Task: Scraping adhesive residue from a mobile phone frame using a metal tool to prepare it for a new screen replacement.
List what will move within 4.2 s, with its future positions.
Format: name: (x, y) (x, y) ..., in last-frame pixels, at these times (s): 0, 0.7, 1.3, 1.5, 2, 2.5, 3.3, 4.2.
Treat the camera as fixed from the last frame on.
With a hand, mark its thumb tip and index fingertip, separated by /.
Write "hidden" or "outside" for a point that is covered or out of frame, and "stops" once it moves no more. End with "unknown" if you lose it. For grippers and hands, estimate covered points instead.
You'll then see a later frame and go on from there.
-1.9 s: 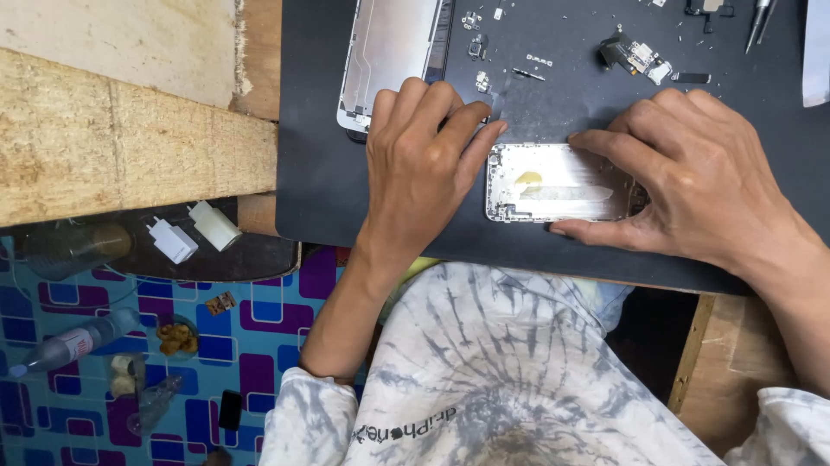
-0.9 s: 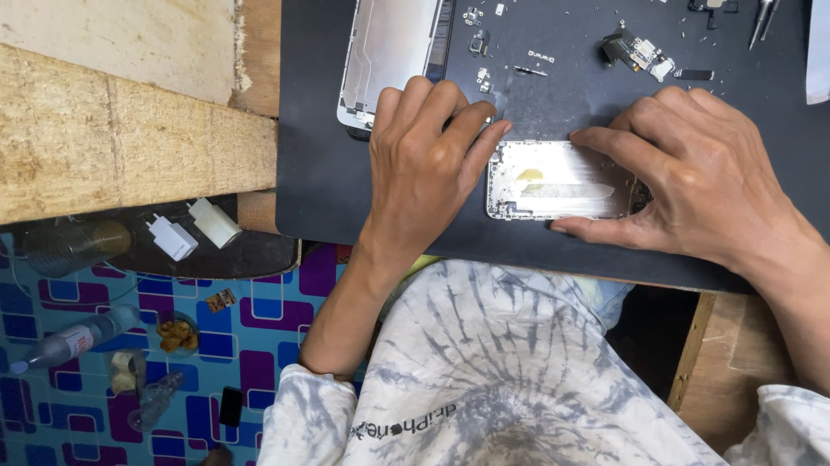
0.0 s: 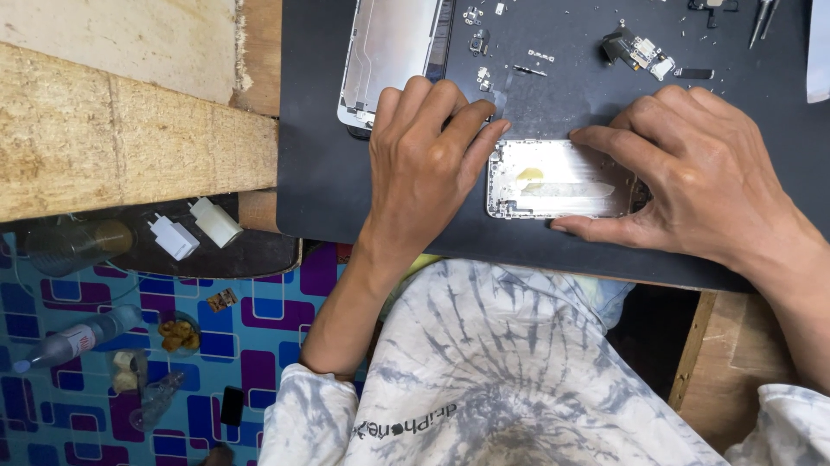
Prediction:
silver phone back housing: (567, 179) (566, 179) (567, 180) (567, 180) (566, 180) (569, 179) (583, 162) (580, 161)
left hand: (509, 117)/(485, 112) (509, 118)/(487, 116) (508, 117)/(483, 115) (506, 120)/(482, 113) (506, 119)/(482, 111) (505, 126)/(490, 108) (528, 187)/(513, 181) (527, 183)/(514, 182)
right hand: (552, 224)/(584, 136) (552, 225)/(585, 137) (553, 224)/(585, 135) (552, 223)/(585, 136) (551, 225)/(584, 136) (565, 226)/(582, 134) (576, 226)/(622, 126) (571, 224)/(620, 129)

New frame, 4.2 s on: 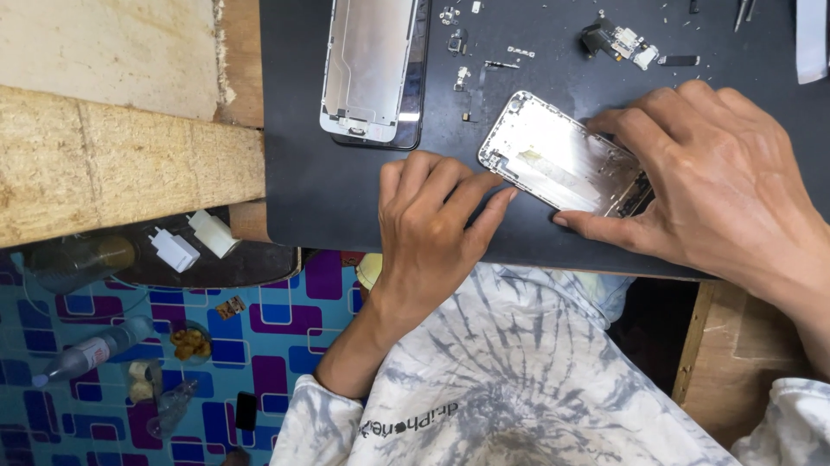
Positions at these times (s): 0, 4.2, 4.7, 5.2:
silver phone back housing: (564, 158) (583, 190) (586, 187) (575, 189)
left hand: (510, 183)/(498, 183) (556, 233)/(536, 154) (556, 227)/(538, 156) (551, 230)/(522, 169)
right hand: (560, 221)/(605, 123) outside unknown

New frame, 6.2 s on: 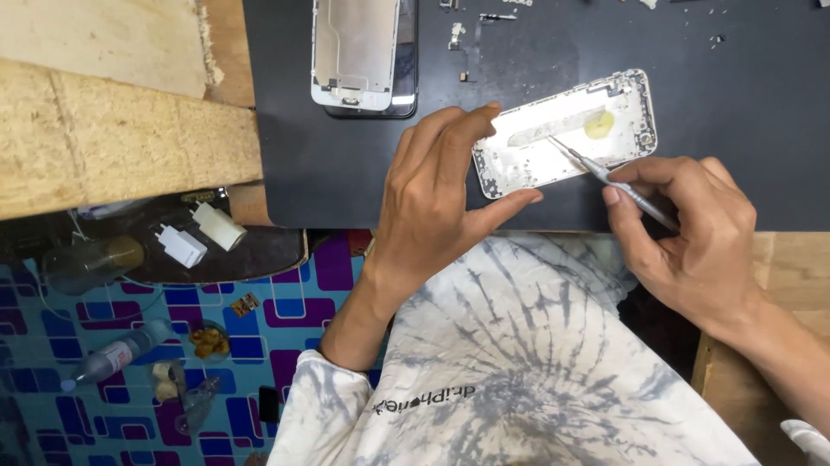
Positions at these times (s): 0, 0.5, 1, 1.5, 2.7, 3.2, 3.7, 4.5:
silver phone back housing: (563, 135) (560, 137) (562, 150) (567, 118) (579, 106) stops
slim silver screwdriver tool: (615, 184) (609, 181) (597, 185) (594, 160) (577, 170) (575, 169) (575, 172) (568, 172)
left hand: (544, 190)/(492, 118) (509, 196)/(479, 123) (519, 213)/(477, 155) (547, 205)/(483, 153) (552, 205)/(499, 137) (544, 194)/(500, 132) (540, 190)/(497, 131) (532, 192)/(493, 131)
right hand: (617, 185)/(627, 180) (611, 180)/(624, 177) (596, 189)/(604, 179) (593, 166)/(604, 157) (576, 176)/(582, 164) (578, 173)/(579, 161) (577, 172)/(577, 164) (567, 171)/(576, 165)

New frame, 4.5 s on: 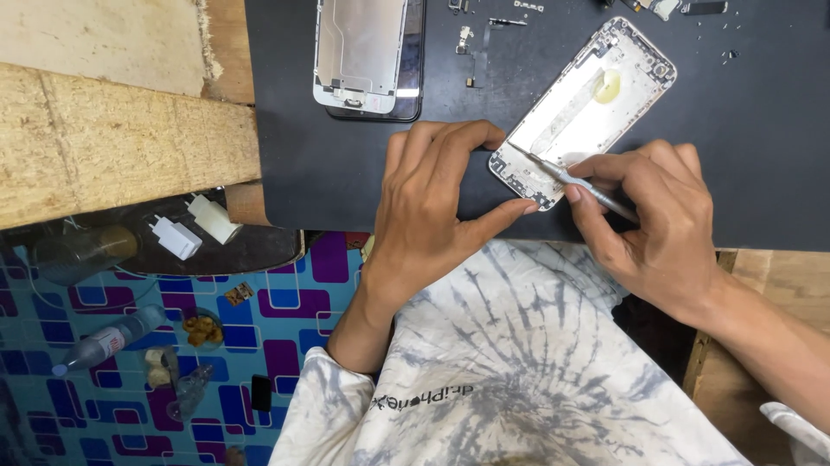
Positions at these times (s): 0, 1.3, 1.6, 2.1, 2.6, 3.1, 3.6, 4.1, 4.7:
silver phone back housing: (582, 114) (582, 115) (582, 116) (582, 116) (585, 117) (592, 117) (591, 129) stops
slim silver screwdriver tool: (573, 183) (573, 179) (574, 183) (577, 182) (590, 185) (615, 182) (653, 157) (627, 175) (636, 184)
left hand: (537, 204)/(500, 139) (540, 206)/(500, 141) (540, 204)/(500, 141) (540, 204)/(500, 140) (543, 208)/(505, 138) (544, 146)/(542, 132) (537, 96)/(538, 103) (545, 38)/(541, 67) (548, 35)/(547, 53)
right hand: (572, 182)/(582, 176) (576, 179)/(584, 174) (570, 180)/(582, 178) (570, 180)/(579, 174) (575, 185)/(595, 174) (602, 181)/(628, 172) (658, 158)/(641, 129) (626, 171)/(619, 161) (619, 176)/(617, 166)

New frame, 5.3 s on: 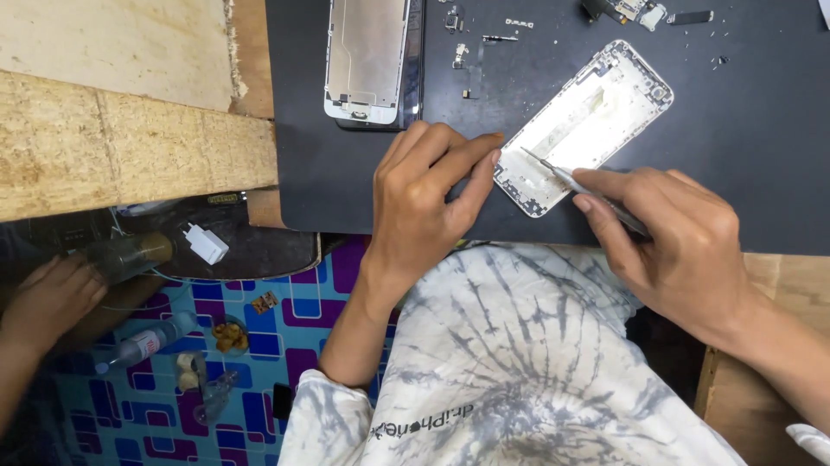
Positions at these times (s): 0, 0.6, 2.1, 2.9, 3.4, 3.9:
slim silver screwdriver tool: (585, 190) (583, 176) (584, 175) (599, 175) (609, 178) (624, 168)
left hand: (493, 146)/(499, 138) (506, 146)/(511, 137) (505, 146)/(513, 136) (513, 148)/(513, 131) (534, 131)/(537, 120) (551, 40)/(546, 46)
right hand: (583, 197)/(584, 177) (580, 179)/(581, 166) (574, 175)/(592, 158) (586, 175)/(611, 165) (591, 177)/(617, 165) (609, 165)/(640, 160)

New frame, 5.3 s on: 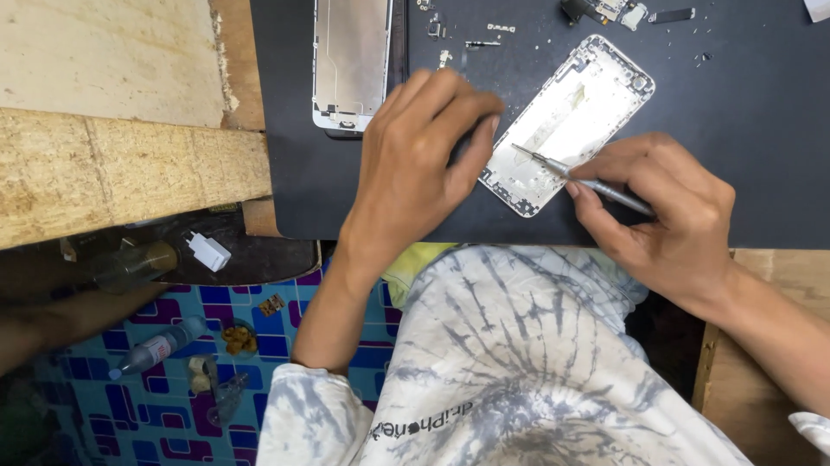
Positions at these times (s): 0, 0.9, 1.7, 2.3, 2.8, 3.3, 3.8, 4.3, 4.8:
slim silver screwdriver tool: (584, 180) (570, 176) (586, 178) (603, 171) (627, 158) (666, 136) (649, 143) (604, 151) (601, 146)
left hand: (490, 109)/(496, 110) (488, 146)/(490, 138) (508, 144)/(502, 135) (513, 128)/(515, 117) (518, 121)/(509, 138) (522, 23)/(516, 33) (525, 30)/(521, 38) (504, 124)/(507, 113) (504, 126)/(513, 115)
right hand: (574, 176)/(582, 177) (563, 174)/(565, 171) (575, 170)/(583, 172) (589, 163)/(604, 166) (619, 146)/(634, 154) (660, 127)/(681, 132) (634, 134)/(653, 140) (593, 145)/(598, 150) (589, 141)/(597, 145)

